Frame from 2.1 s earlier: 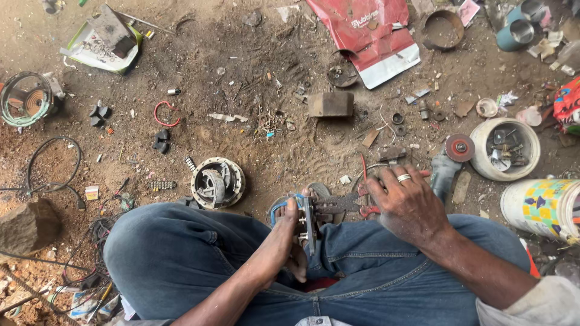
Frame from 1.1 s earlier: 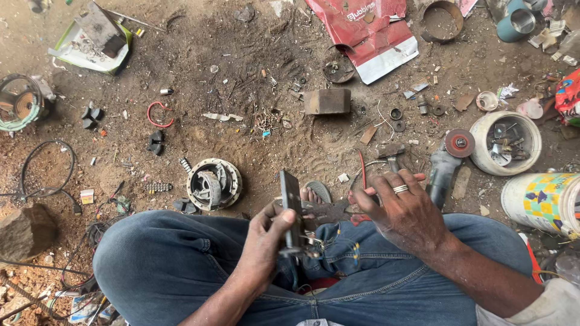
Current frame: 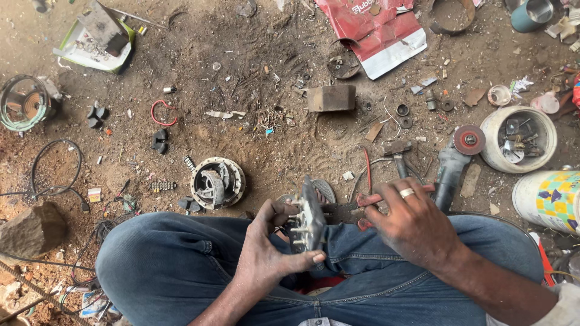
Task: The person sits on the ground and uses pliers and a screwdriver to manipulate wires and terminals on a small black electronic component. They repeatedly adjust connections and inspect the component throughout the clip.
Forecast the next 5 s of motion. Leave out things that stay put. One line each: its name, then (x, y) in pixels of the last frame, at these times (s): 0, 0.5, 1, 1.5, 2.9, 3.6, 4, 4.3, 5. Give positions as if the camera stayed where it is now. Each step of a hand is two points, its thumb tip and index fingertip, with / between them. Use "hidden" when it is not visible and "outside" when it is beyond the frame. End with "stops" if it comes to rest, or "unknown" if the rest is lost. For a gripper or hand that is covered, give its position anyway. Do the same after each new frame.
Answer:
black electronic component with terminals and blue wires: (310, 217) (313, 220) (286, 217) (282, 214) (267, 213) (268, 214) (273, 217) (292, 219) (280, 213)
red-handled pliers: (352, 211) (354, 217) (354, 207) (353, 214) (348, 213) (362, 197) (364, 195) (366, 188) (359, 202)
left hand: (323, 260)/(297, 217) (321, 261)/(296, 210) (271, 216)/(306, 202) (252, 204)/(299, 200) (232, 199)/(285, 198) (231, 216)/(284, 193) (239, 219)/(285, 192) (259, 212)/(309, 204) (244, 205)/(300, 198)
right hand: (372, 218)/(372, 209) (365, 232)/(361, 226) (366, 229)/(360, 210) (373, 229)/(365, 215) (370, 223)/(360, 211) (382, 214)/(373, 203) (383, 211)/(373, 202) (366, 218)/(354, 201) (358, 231)/(350, 217)

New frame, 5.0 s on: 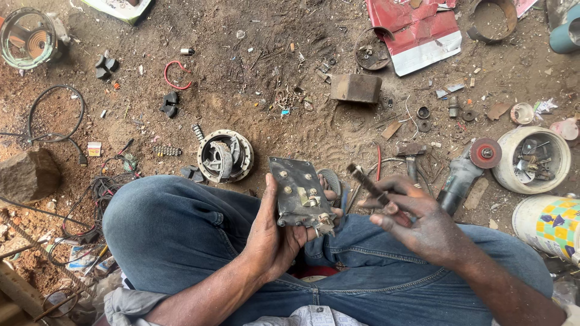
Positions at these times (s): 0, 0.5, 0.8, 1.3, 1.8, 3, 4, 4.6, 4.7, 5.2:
black electronic component with terminals and blue wires: (301, 193) (305, 190) (328, 203) (359, 212) (376, 220) (394, 197) (393, 198) (371, 232) (368, 234) (240, 167)
red-handled pliers: (378, 196) (374, 196) (377, 184) (408, 177) (440, 185) (444, 157) (440, 157) (396, 171) (385, 169) (347, 212)
left hand: (267, 179)/(322, 182) (307, 202)/(316, 176) (350, 247)/(262, 169) (346, 246)/(293, 167) (342, 236)/(324, 203) (347, 244)/(338, 197) (337, 222)/(330, 209) (366, 276)/(343, 193) (372, 269)/(365, 213) (253, 176)/(270, 162)
right hand: (373, 224)/(366, 209) (353, 240)/(354, 207) (365, 231)/(372, 215) (384, 216)/(387, 226) (404, 223)/(404, 193) (426, 187)/(418, 193) (427, 184)/(421, 192) (393, 211)/(391, 215) (386, 207)/(382, 213) (366, 227)/(361, 216)

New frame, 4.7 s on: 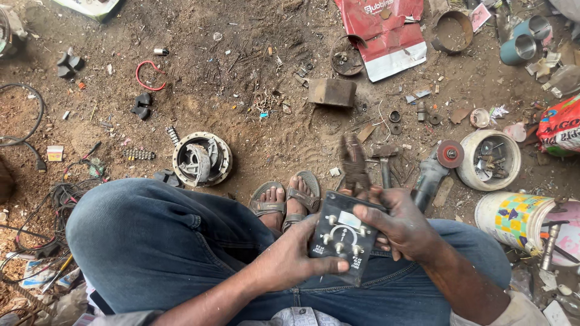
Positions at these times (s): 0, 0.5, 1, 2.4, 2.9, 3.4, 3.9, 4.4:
black electronic component with terminals and blue wires: (343, 237) (215, 173) (219, 179) (264, 172) (259, 205) (264, 228) (273, 223) (275, 217)
red-handled pliers: (357, 174) (321, 218) (307, 230) (345, 195) (338, 212) (329, 212) (333, 208) (381, 153)
left hand: (349, 271)/(340, 217) (230, 182)/(247, 167) (255, 194)/(249, 180) (294, 220)/(259, 181) (282, 220)/(272, 183) (286, 233)/(278, 208) (291, 229)/(278, 207) (286, 221)/(274, 209)
right hand: (360, 210)/(355, 216) (341, 231)/(336, 220) (322, 247)/(324, 232) (355, 213)/(360, 201) (351, 224)/(350, 210) (364, 214)/(360, 200) (360, 219)/(359, 203) (395, 168)/(387, 159)

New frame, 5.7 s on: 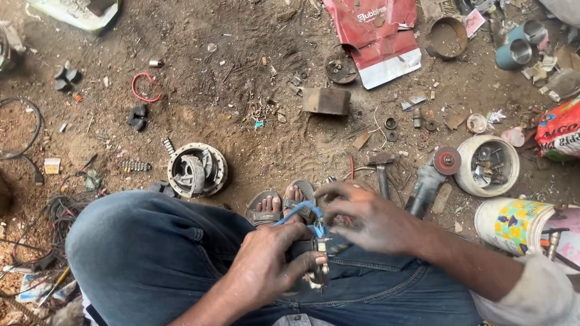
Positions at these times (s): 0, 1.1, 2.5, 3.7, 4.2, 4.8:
black electronic component with terminals and blue wires: (303, 251) (312, 244) (313, 245) (314, 247) (314, 247) (312, 241)
right hand: (331, 231)/(323, 218) (333, 243)/(331, 231) (330, 245)/(333, 237) (333, 247)/(334, 238) (333, 248)/(332, 239) (339, 240)/(338, 224)

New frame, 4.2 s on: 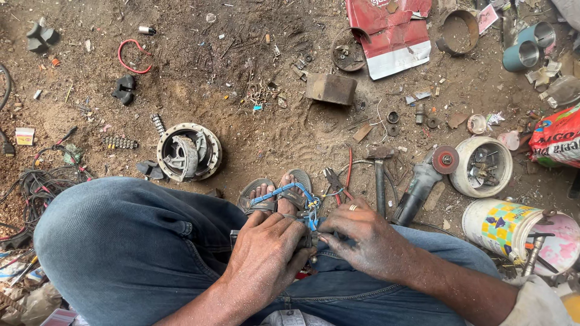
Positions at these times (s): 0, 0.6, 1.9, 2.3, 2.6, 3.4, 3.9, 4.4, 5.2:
black electronic component with terminals and blue wires: (304, 243) (302, 237) (246, 239) (250, 236) (248, 234) (263, 248) (265, 246) stops
red-handled screwdriver: (349, 168) (349, 168) (350, 168) (383, 158) (448, 160) (311, 237) (306, 243) stops
left hand: (314, 257)/(300, 242) (310, 254)/(302, 241) (207, 189)/(255, 196) (224, 190)/(262, 192) (211, 182)/(271, 194) (226, 205)/(239, 187) (229, 205)/(238, 187) (230, 205)/(238, 187) (236, 209)/(240, 192)
right hand: (323, 244)/(323, 235) (329, 237)/(329, 219) (353, 168)/(359, 167) (379, 158)/(378, 158) (458, 170)/(445, 156) (340, 266)/(331, 243) (329, 265)/(318, 244) (329, 262)/(317, 241) (330, 262)/(312, 244)

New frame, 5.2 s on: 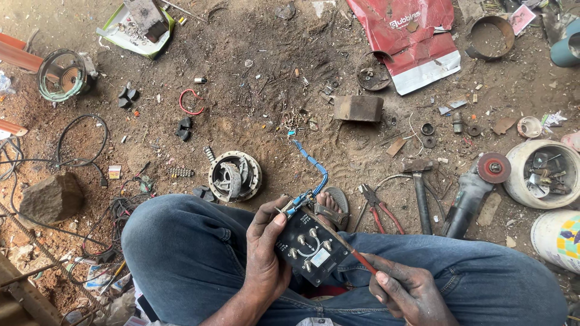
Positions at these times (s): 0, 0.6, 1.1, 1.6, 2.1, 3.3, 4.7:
black electronic component with terminals and blue wires: (311, 247) (296, 244) (332, 230) (354, 258) (354, 268) (332, 285) (334, 292)
red-handled screwdriver: (354, 254) (349, 257) (358, 253) (387, 248) (384, 229) (393, 268) (371, 307)
left hand: (281, 216)/(285, 203) (297, 224)/(285, 221) (291, 219)/(288, 217) (309, 229)/(310, 229) (311, 234)/(305, 238) (300, 238)/(302, 233) (304, 240)/(307, 238)
right hand: (380, 273)/(362, 255) (371, 278)/(360, 256) (378, 275)/(376, 269) (379, 264)/(374, 248) (383, 275)/(382, 260) (414, 291)/(405, 271) outside/(392, 307)

